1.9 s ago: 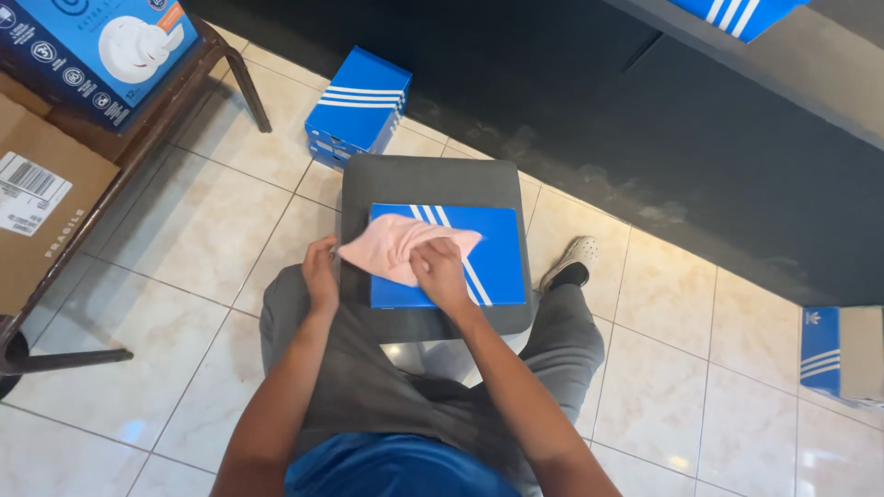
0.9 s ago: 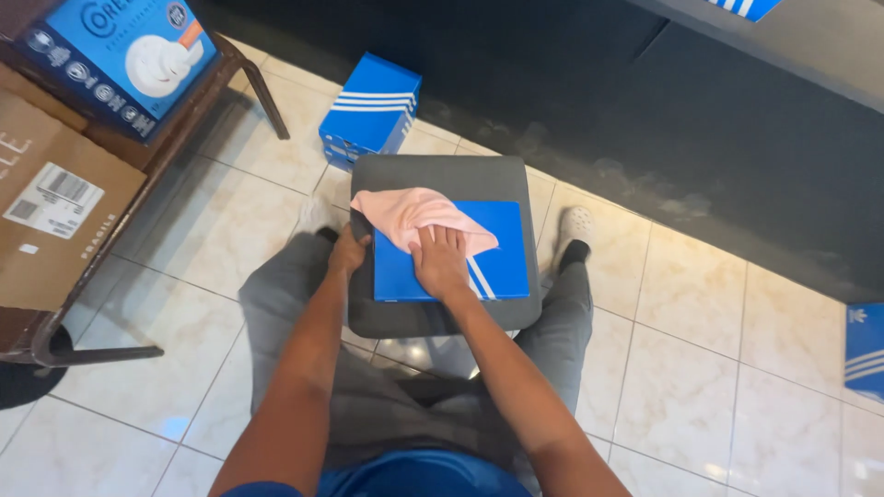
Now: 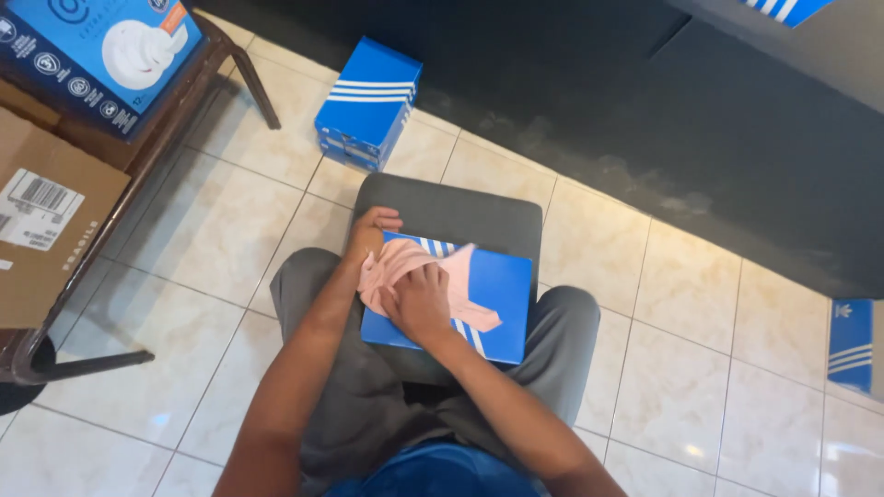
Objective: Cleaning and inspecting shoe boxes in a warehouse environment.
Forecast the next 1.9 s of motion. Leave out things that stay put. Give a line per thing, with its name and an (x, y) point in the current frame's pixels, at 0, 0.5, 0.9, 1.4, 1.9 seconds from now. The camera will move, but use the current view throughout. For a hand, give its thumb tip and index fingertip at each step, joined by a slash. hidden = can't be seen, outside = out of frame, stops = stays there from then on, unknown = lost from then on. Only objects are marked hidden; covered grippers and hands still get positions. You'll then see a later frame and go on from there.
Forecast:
pink cloth: (421, 279) (509, 286) (406, 267) (503, 253) (446, 343)
right hand: (381, 295)/(401, 289) (487, 306)/(493, 290) (388, 296)/(383, 279) (481, 262)/(491, 262) (432, 331)/(432, 334)

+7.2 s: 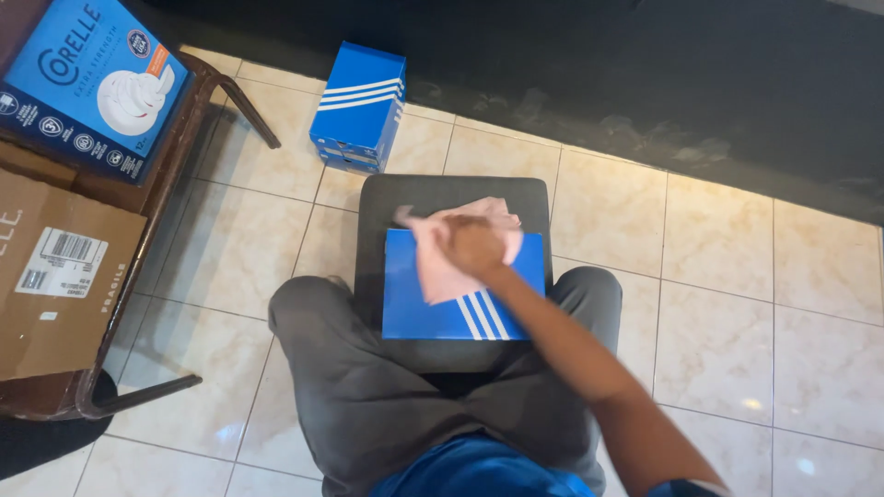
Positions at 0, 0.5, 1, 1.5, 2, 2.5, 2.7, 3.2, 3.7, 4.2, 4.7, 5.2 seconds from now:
blue shoe box with white stripes: (464, 284) (437, 277) (430, 272) (433, 273) (427, 273) (439, 266) (445, 265) (433, 247) (433, 250) (443, 309) (440, 310) (451, 310)
pink cloth: (463, 246) (525, 266) (485, 218) (450, 217) (457, 215) (484, 236) (485, 222) (515, 266) (485, 217) (513, 304) (437, 243) (437, 287)
right hand: (433, 233)/(449, 228) (503, 280)/(512, 264) (451, 202)/(481, 195) (389, 237)/(386, 196) (408, 243)/(417, 205) (450, 251)/(453, 211) (451, 196)/(462, 189) (509, 260)/(519, 255) (459, 184)/(471, 201) (489, 301)/(499, 288) (366, 233)/(386, 235) (414, 348)/(396, 336)

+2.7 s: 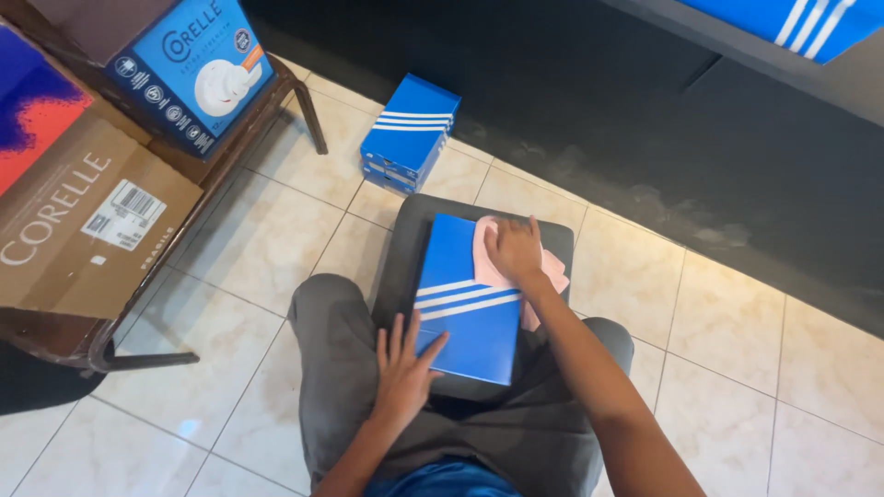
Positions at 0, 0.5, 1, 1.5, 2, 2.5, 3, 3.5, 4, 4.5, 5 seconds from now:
blue shoe box with white stripes: (472, 297) (465, 277) (462, 280) (459, 339) (457, 340) (468, 341) (460, 342) (463, 337) stops
pink cloth: (517, 264) (538, 312) (517, 260) (531, 347) (469, 274) (466, 314) (446, 284) (478, 336) (480, 266) (487, 250) (465, 312)
left hand: (439, 373)/(447, 333) (428, 296)/(420, 264) (403, 286)/(374, 262) (415, 287)/(389, 264) (414, 287)/(384, 262) (365, 287)/(373, 268) (366, 285)/(383, 267) (376, 287)/(398, 269) (422, 293)/(407, 267) (416, 293)/(401, 266) (390, 281)/(405, 266)
right hand: (491, 233)/(500, 229) (534, 304)/(542, 302) (499, 224)/(505, 242) (510, 339)/(519, 330) (406, 251)/(421, 257) (433, 369)/(418, 354) (406, 305)/(407, 274) (444, 393)/(441, 348) (419, 252)/(436, 257) (454, 239)/(459, 247) (419, 352)/(412, 308)

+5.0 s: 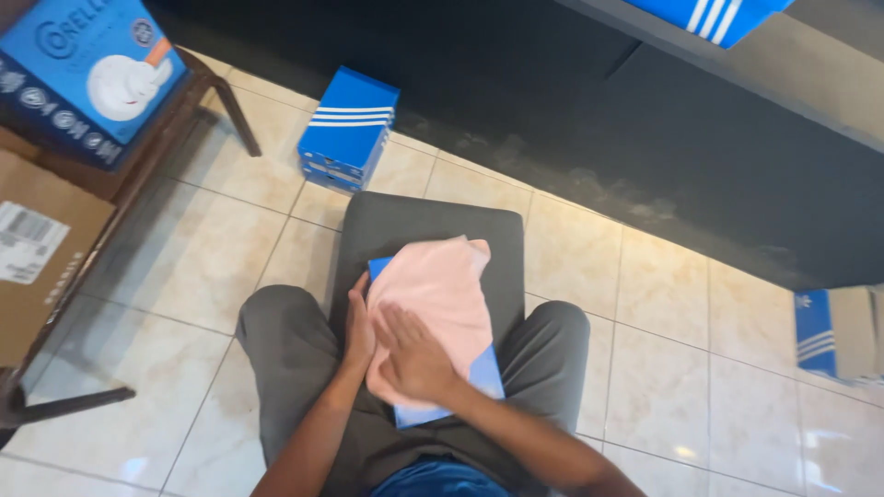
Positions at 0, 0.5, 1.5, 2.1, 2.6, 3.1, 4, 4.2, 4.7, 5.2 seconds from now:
pink cloth: (431, 315) (458, 289) (440, 324) (445, 285) (460, 332) (455, 284) (447, 284) (451, 294) (464, 319) (447, 293)
left hand: (350, 291)/(364, 272) (358, 296)/(373, 282) (358, 301)/(376, 289) (367, 296)/(376, 286) (369, 299)/(382, 286) (373, 296)/(387, 284) (375, 300)/(384, 287) (375, 299)/(380, 290) (375, 298)/(387, 284) (375, 294)/(379, 285)
right hand: (387, 362)/(375, 317) (443, 303)/(450, 265) (393, 366)/(390, 324) (414, 287)/(421, 250) (430, 394)/(428, 350) (425, 285)/(433, 249) (415, 283)/(424, 248) (399, 321)/(397, 283) (435, 359)/(432, 319) (393, 315)/(391, 280)

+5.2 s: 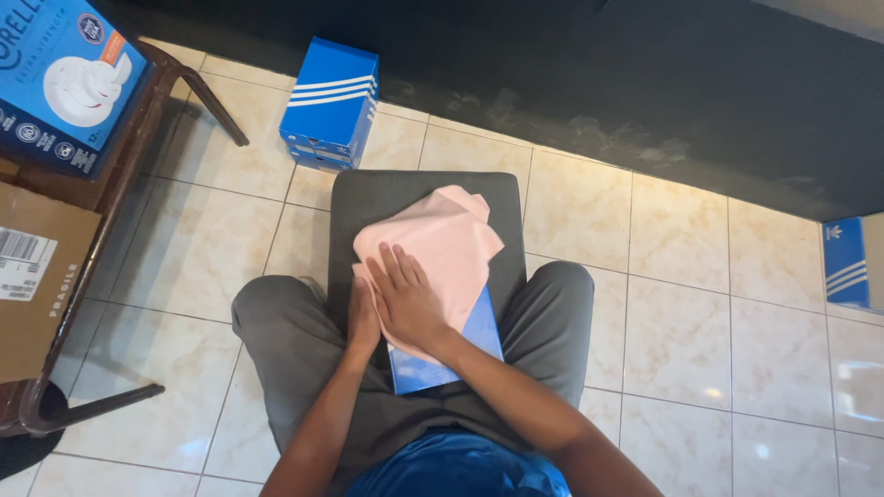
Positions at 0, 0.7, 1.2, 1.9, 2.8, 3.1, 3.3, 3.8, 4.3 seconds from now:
blue shoe box with white stripes: (437, 306) (424, 278) (413, 241) (428, 240) (426, 247) (440, 248) (434, 253) (443, 264) (440, 247)
pink cloth: (428, 266) (429, 279) (388, 247) (444, 239) (460, 236) (458, 245) (436, 204) (457, 194) (438, 238)
left hand: (357, 276)/(364, 265) (370, 244)/(349, 218) (337, 270)/(340, 275) (390, 205)/(374, 202) (394, 268)/(373, 248) (380, 266)/(380, 248) (388, 271)/(379, 250) (399, 280)/(391, 257) (344, 257)/(354, 242)
right hand: (376, 295)/(368, 260) (425, 365)/(413, 357) (360, 318)/(347, 286) (432, 301)/(466, 273) (476, 297)/(489, 272) (417, 295)/(428, 263) (387, 221)/(386, 186) (421, 168)/(437, 182) (403, 276)/(392, 251)

